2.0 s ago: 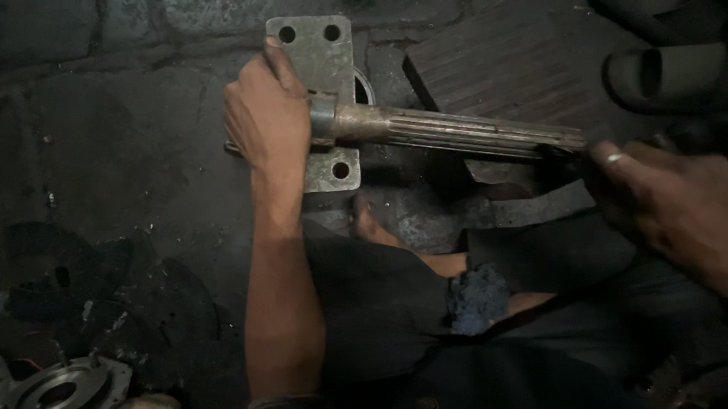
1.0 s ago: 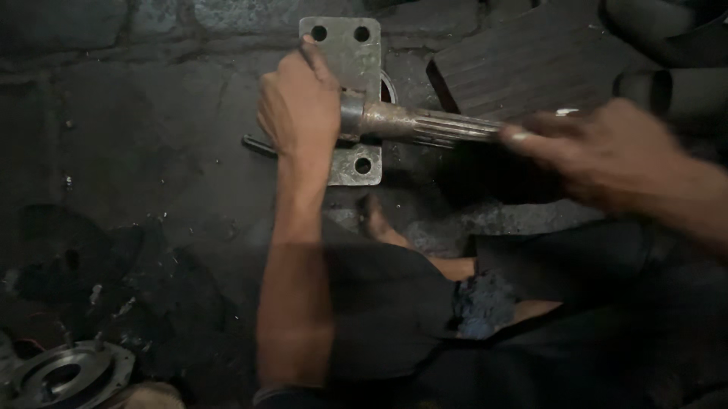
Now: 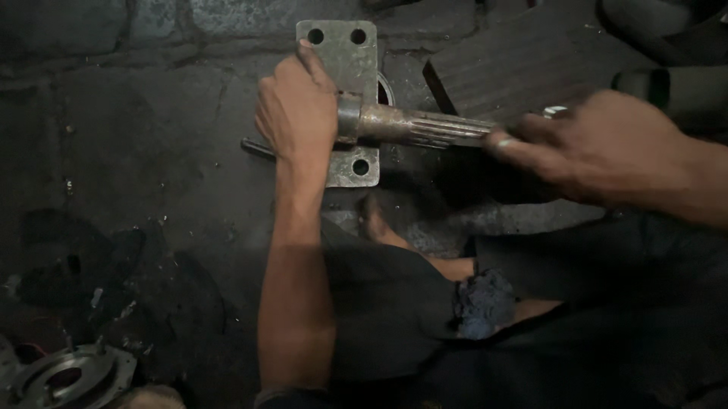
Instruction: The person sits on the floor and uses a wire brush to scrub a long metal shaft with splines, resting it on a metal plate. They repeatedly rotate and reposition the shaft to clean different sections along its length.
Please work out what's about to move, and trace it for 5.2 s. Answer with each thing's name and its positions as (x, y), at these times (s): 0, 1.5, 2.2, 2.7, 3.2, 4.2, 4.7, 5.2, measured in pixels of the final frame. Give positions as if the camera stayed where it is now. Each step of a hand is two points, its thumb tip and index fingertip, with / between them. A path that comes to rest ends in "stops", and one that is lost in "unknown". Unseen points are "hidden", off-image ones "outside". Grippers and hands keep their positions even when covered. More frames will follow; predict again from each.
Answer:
flat metal file-like scrubbing tool: (487, 139) (582, 175) (571, 172) (573, 166) (522, 146) (565, 159) (534, 152) (464, 128)
right hand: (558, 158)/(498, 139) (624, 208)/(597, 167) (615, 203)/(579, 159) (614, 197)/(574, 152) (584, 170)/(524, 148) (588, 189)/(589, 150) (539, 173)/(562, 160) (474, 160)/(498, 148)

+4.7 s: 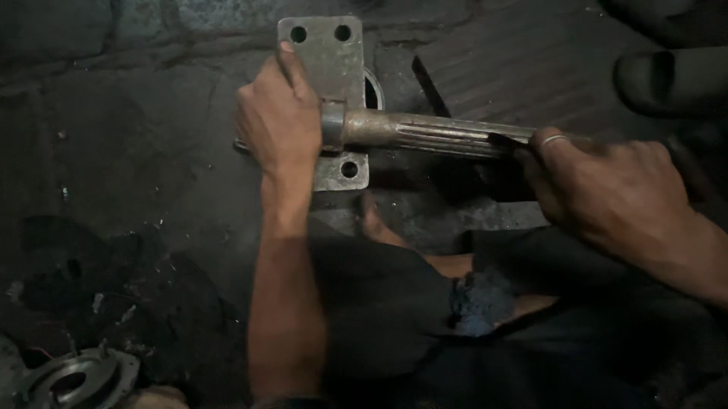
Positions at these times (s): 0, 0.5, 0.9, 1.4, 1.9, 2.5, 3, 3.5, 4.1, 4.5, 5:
long splined metal shaft: (432, 133) (419, 134) (427, 136) (427, 139) (422, 139) (422, 140) (410, 134) (412, 134) (419, 144) (418, 143) (396, 141)
flat metal file-like scrubbing tool: (526, 148) (451, 125) (498, 133) (590, 166) (584, 170) (504, 146) (466, 131) (469, 135) (534, 169) (522, 163) (451, 137)
left hand: (283, 45)/(298, 70) (285, 44)/(296, 63) (280, 47)/(295, 69) (281, 46)/(291, 69) (287, 44)/(296, 74) (287, 48)/(295, 72) (291, 48)/(301, 77) (312, 59)/(311, 78) (310, 69)/(300, 97) (308, 70)/(304, 99) (312, 71)/(301, 106)
right hand: (530, 169)/(554, 155) (462, 158)/(487, 145) (525, 166)/(522, 116) (632, 199)/(596, 152) (616, 201)/(582, 158) (541, 174)/(483, 158) (496, 160)/(443, 136) (480, 172)/(427, 142) (589, 200)/(533, 153) (572, 194)/(520, 153) (477, 169)/(421, 140)

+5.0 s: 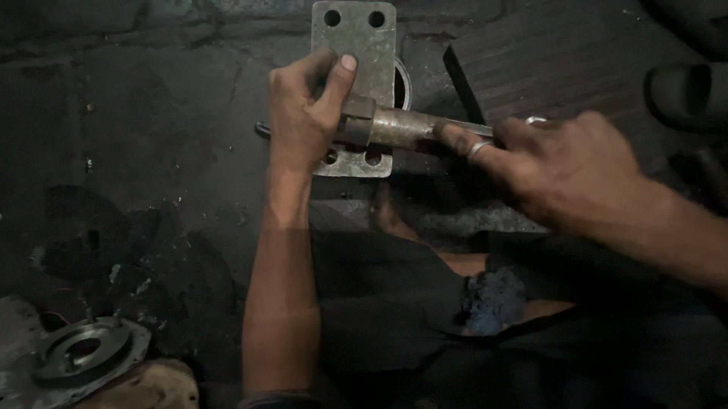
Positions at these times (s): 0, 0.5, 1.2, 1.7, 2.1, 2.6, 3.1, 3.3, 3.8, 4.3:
long splined metal shaft: (430, 133) (439, 129) (446, 142) (443, 138) (434, 142) (432, 141) (422, 133) (416, 131) (456, 145) (466, 136)
flat metal file-like scrubbing tool: (487, 132) (500, 130) (584, 188) (636, 193) (657, 173) (633, 209) (615, 206) (596, 210) (638, 228) (438, 163)
left hand: (349, 55)/(334, 91) (347, 54)/(332, 89) (334, 59)/(320, 94) (330, 58)/(315, 99) (324, 61)/(310, 103) (323, 36)/(315, 83) (329, 28)/(325, 58) (325, 20)/(319, 63) (342, 28)/(335, 55) (326, 28)/(330, 42)
right hand: (512, 168)/(455, 134) (517, 169)/(461, 137) (618, 221)/(591, 169) (652, 234)/(637, 168) (670, 199)/(679, 149) (632, 210)/(661, 173) (614, 211)/(628, 200) (593, 213)/(605, 206) (615, 225)/(626, 212) (433, 164)/(464, 121)

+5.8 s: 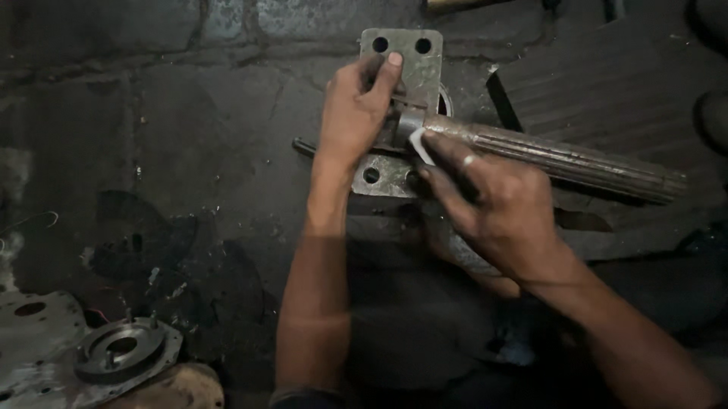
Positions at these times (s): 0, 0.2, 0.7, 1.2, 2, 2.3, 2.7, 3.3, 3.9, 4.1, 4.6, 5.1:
long splined metal shaft: (518, 148) (514, 141) (496, 146) (459, 142) (462, 141) (485, 145) (492, 143) (503, 157) (510, 216) (500, 143) (492, 134) (496, 130)
flat metal file-like scrubbing tool: (438, 165) (432, 159) (478, 165) (459, 146) (456, 141) (469, 159) (455, 162) (432, 173) (436, 227) (410, 131) (405, 161) (406, 151)
left hand: (397, 52)/(392, 78) (391, 49)/(389, 75) (381, 59)/(395, 100) (380, 52)/(380, 104) (383, 56)/(398, 94) (382, 59)/(394, 98) (380, 57)/(391, 99) (373, 50)/(379, 91) (397, 132)/(398, 151) (378, 47)/(368, 57) (374, 24)/(371, 46) (371, 27)/(373, 57)
right hand: (429, 172)/(431, 132) (424, 170)/(424, 127) (463, 185)/(459, 132) (449, 159)/(435, 134) (447, 159)/(435, 131) (473, 174)/(462, 138) (453, 165)/(449, 139) (429, 180)/(441, 128) (442, 233)/(448, 188) (417, 146)/(424, 89) (404, 154)/(419, 104) (406, 166)/(418, 120)

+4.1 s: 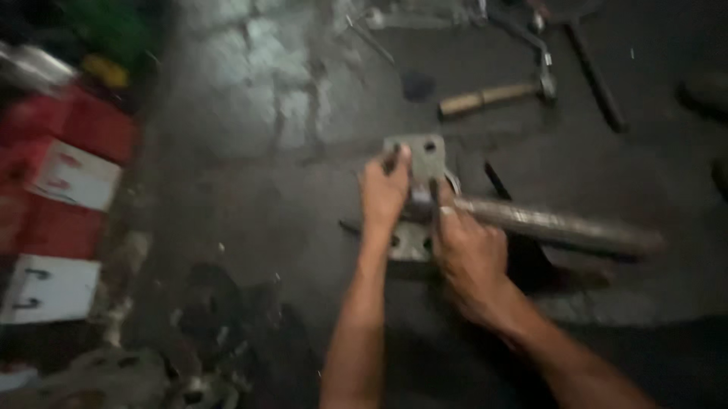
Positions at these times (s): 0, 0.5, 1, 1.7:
flat metal file-like scrubbing tool: (436, 214) (432, 238) (433, 229) (439, 247)
right hand: (442, 225)/(445, 182) (431, 232)/(441, 194) (434, 242)/(442, 205) (443, 245)/(433, 208)

